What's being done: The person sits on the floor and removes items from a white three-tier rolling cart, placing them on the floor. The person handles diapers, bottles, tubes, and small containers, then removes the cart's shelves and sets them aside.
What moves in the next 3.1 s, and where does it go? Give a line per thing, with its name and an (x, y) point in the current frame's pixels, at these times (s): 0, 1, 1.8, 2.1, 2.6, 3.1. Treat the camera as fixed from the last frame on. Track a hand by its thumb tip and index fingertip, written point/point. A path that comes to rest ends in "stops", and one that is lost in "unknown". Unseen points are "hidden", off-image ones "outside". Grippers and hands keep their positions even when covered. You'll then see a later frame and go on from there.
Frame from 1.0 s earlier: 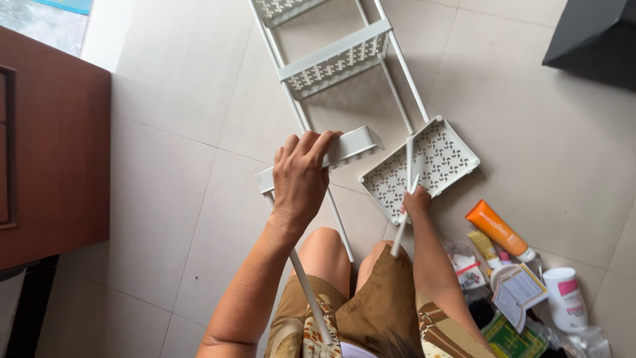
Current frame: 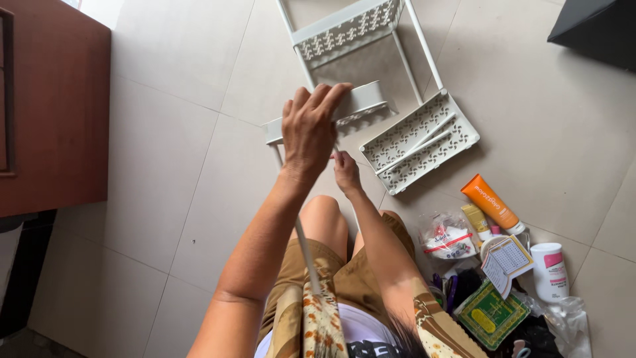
white perforated shelf tray: (328, 114) (351, 124) (413, 121) (425, 112) (421, 104) (418, 122)
white plastic rod: (339, 159) (463, 179) stops
white plastic rod: (297, 223) (343, 254) (403, 263) (410, 248) (424, 209) (428, 161)
left hand: (329, 113)/(347, 86) (356, 121)/(366, 90) (381, 148)/(375, 118) (391, 142)/(388, 114) (383, 133)/(379, 101) (385, 163)/(378, 129)
right hand: (335, 149)/(334, 154) (381, 180)/(377, 171) (381, 192)/(365, 185) (399, 186)/(374, 187) (430, 184)/(424, 176) (363, 185)/(366, 165)

